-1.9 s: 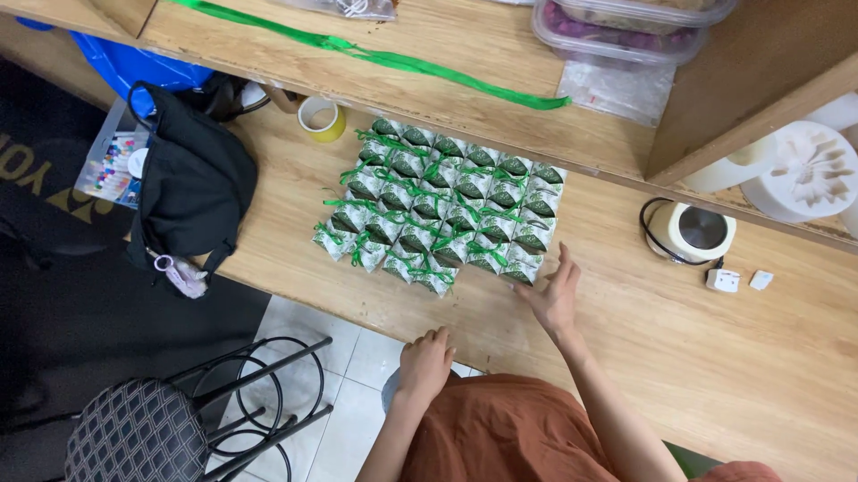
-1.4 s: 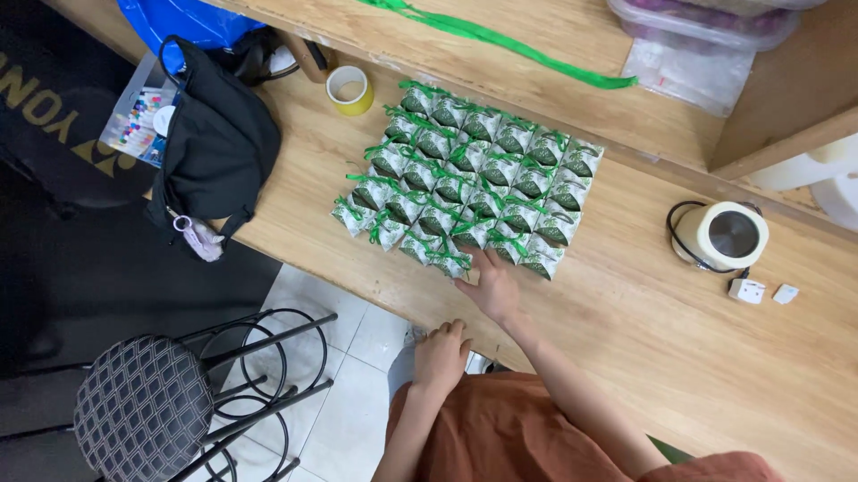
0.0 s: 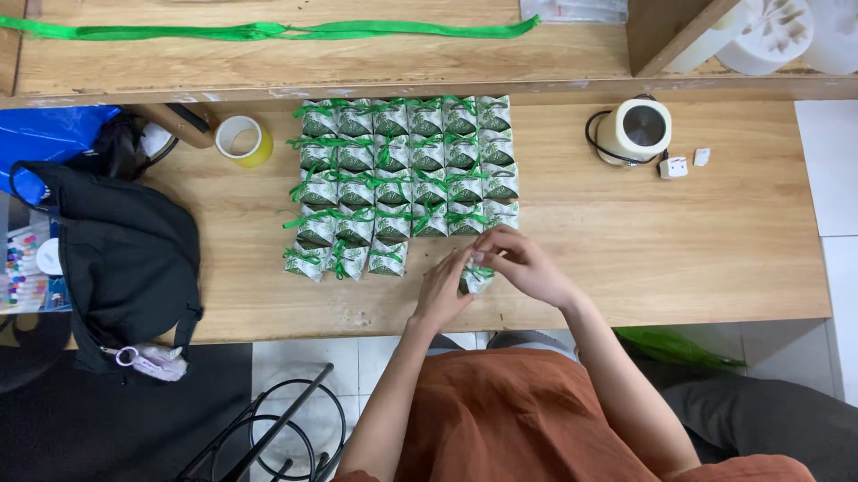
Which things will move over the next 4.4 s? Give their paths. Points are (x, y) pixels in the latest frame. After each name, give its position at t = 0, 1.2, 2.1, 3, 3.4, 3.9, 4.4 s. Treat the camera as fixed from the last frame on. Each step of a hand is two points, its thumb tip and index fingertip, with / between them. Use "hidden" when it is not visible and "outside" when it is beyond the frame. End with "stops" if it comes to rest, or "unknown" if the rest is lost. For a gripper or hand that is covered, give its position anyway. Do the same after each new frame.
green and white leaf-print gift box: (476, 274) (464, 287) (467, 289) stops
green ribbon: (477, 273) (455, 282) (463, 270) (473, 276) stops
left hand: (475, 296)/(467, 247) (457, 284)/(454, 292) (457, 322)/(465, 272) (483, 308)/(475, 271) (479, 300)/(475, 280) stops
right hand: (479, 259)/(475, 261) (472, 292)/(472, 285) (474, 294)/(473, 288) (487, 295)/(485, 289) stops

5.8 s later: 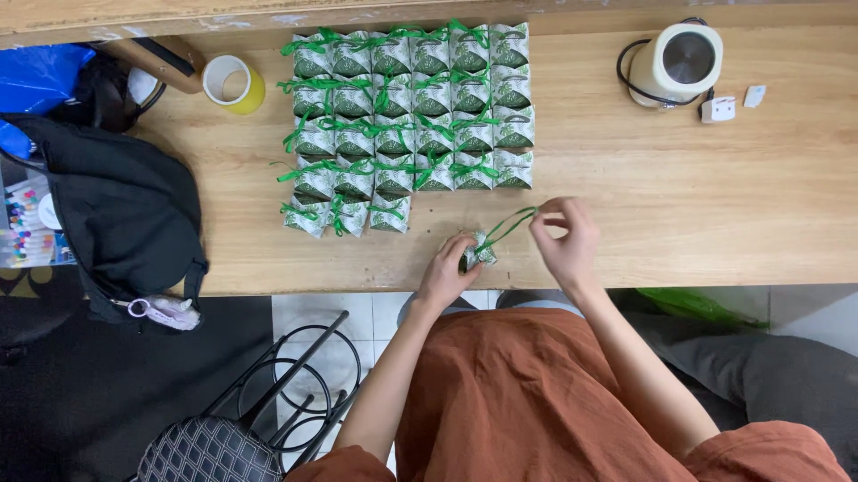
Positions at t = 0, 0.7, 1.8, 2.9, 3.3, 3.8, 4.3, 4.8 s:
green and white leaf-print gift box: (476, 252) hidden (568, 181) (547, 65) stops
green ribbon: (507, 226) (500, 241) (404, 282) (451, 298) (429, 299) (345, 265) hidden hidden
left hand: (480, 264)/(473, 242) (471, 220)/(497, 223) (383, 262)/(394, 251) (430, 282)/(440, 271) (403, 269)/(416, 263) (359, 261)/(364, 261) (407, 236)/(370, 209) (400, 242)/(378, 214)
right hand: (535, 215)/(540, 211) (499, 284)/(499, 281) (575, 160)/(573, 154) (546, 190)/(554, 155) (522, 199)/(543, 182) (472, 225)/(483, 205) (424, 218)/(420, 206) (413, 230)/(404, 211)

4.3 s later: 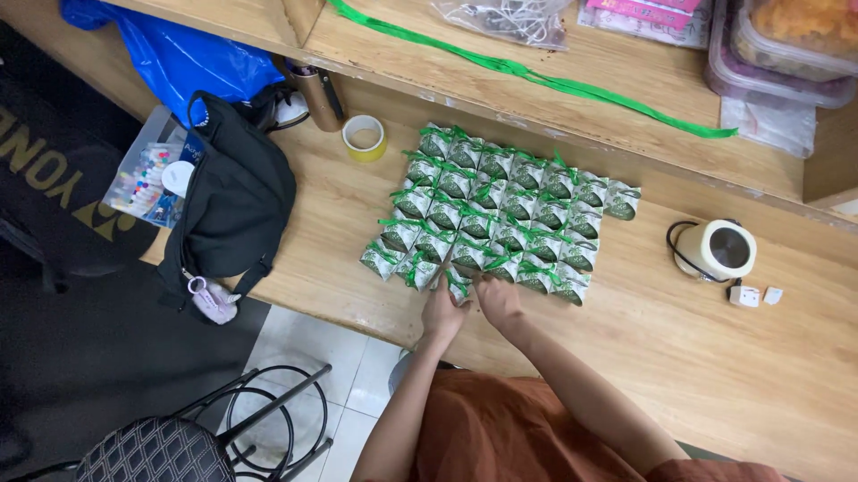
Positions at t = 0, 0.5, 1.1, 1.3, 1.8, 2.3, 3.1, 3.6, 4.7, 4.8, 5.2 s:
green and white leaf-print gift box: (457, 284) (457, 292) (460, 304) (469, 320) (452, 327) (458, 325) (460, 323) (468, 311) stops
green ribbon: (457, 283) (457, 289) (474, 284) (473, 297) (441, 306) (447, 310) (456, 314) (455, 309) (453, 309) (452, 309) (462, 311)
left hand: (471, 303)/(445, 268) (461, 306)/(450, 275) (462, 317)/(451, 286) (473, 332)/(462, 302) (455, 323)/(441, 330) (455, 324)/(452, 337) (478, 336)/(461, 332) (462, 317)/(459, 316) (457, 323)/(459, 318) (448, 323)/(451, 319) (490, 338)/(454, 309)
right hand: (482, 293)/(481, 282) (478, 300)/(474, 281) (505, 266)/(504, 260) (502, 260)/(500, 253) (503, 318)/(503, 309) (475, 329)/(470, 322) (481, 325)/(479, 320) (484, 325)/(479, 309) (480, 317)/(478, 309) (482, 316)/(481, 306) (487, 315)/(482, 308)

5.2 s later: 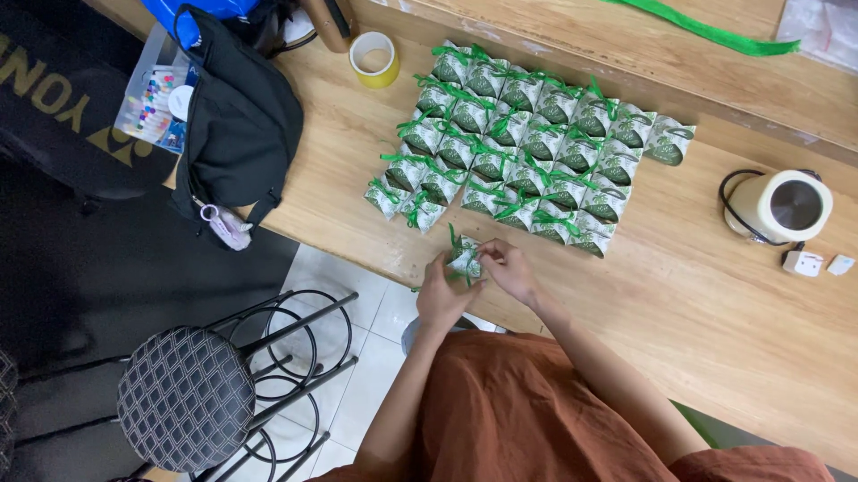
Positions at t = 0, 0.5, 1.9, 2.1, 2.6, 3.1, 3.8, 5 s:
green and white leaf-print gift box: (465, 260) (468, 255) (471, 252) (471, 252) (471, 252) (471, 252) (468, 257) (631, 172)
green ribbon: hidden hidden (467, 284) (480, 298) (491, 297) (524, 320) (432, 299) (447, 305)
green ribbon: (459, 253) (463, 255) (533, 269) (499, 263) (506, 271) (535, 318) (449, 294) (475, 293)
left hand: (481, 283)/(445, 251) (477, 271)/(455, 248) (463, 276)/(478, 278) (473, 267)/(487, 267) (494, 258)/(526, 256) (520, 258)/(524, 292) (424, 265)/(435, 276) (450, 260)/(465, 285)
right hand: (483, 258)/(479, 251) (475, 264)/(478, 254) (541, 259)/(531, 263) (515, 271)/(507, 271) (532, 309)/(530, 297) (561, 337)/(553, 321) (487, 260)/(481, 260) (640, 162)/(653, 151)

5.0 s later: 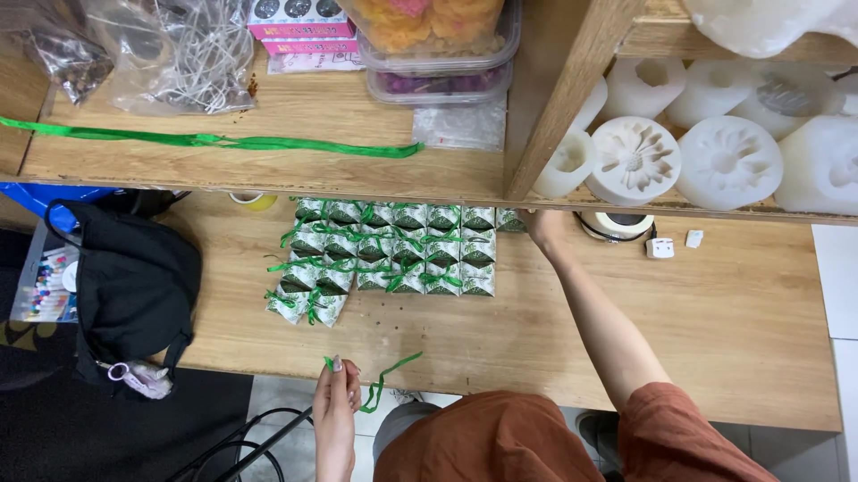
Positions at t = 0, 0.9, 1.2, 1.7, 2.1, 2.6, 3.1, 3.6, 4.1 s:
green and white leaf-print gift box: (324, 308) (324, 308) (324, 308) (324, 308) (324, 308) (324, 308) (324, 308) (331, 300) (368, 314)
green ribbon: (371, 391) (398, 332) (349, 266) (272, 120) (286, 125) (269, 122) (261, 123) stops
green ribbon: (382, 376) (400, 338) (356, 276) (271, 128) (292, 133) (304, 127) (340, 128) stops
left hand: (335, 359)/(357, 377) (328, 307)/(352, 324) (126, 266)/(184, 288) (19, 131)/(17, 132) (47, 129)/outside (74, 152)/(29, 115) (124, 209)/(38, 168) (340, 299)/(305, 301) (385, 323)/(381, 325)
right hand: (516, 209)/(524, 197) (394, 336)/(379, 343) (399, 342)/(380, 324) (299, 171)/(299, 153) (327, 181)/(321, 156) (339, 203)/(330, 152) (317, 304)/(299, 295) (512, 372)/(502, 358) (428, 355)/(417, 328)

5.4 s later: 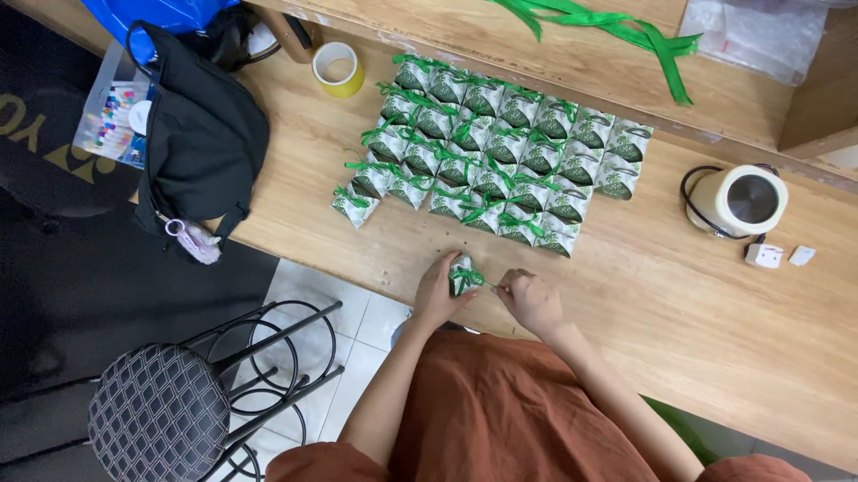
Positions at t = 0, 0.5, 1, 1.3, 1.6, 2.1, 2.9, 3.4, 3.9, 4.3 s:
green and white leaf-print gift box: (464, 276) (459, 273) (470, 288) (479, 280) (481, 279) (481, 280) (489, 279) (494, 284) (482, 281) (482, 281)
green ribbon: (469, 277) (499, 266) (474, 275) (478, 275) (481, 277) (481, 280) (508, 284) (536, 276) (527, 286) (427, 262)
left hand: (473, 292)/(457, 250) (472, 291)/(448, 249) (466, 306)/(458, 282) (474, 294)/(468, 281) (474, 291)/(469, 283) (475, 295)/(470, 284) (499, 301)/(483, 260) (518, 306)/(494, 264) (492, 270)/(516, 280) (414, 269)/(425, 278)
right hand: (498, 288)/(506, 285) (557, 260)/(572, 255) (484, 311)/(482, 285) (493, 298)/(490, 290) (489, 292)/(487, 283) (488, 293)/(489, 287) (525, 288)/(524, 282) (566, 281)/(560, 276) (550, 289)/(546, 283) (516, 289)/(516, 270)

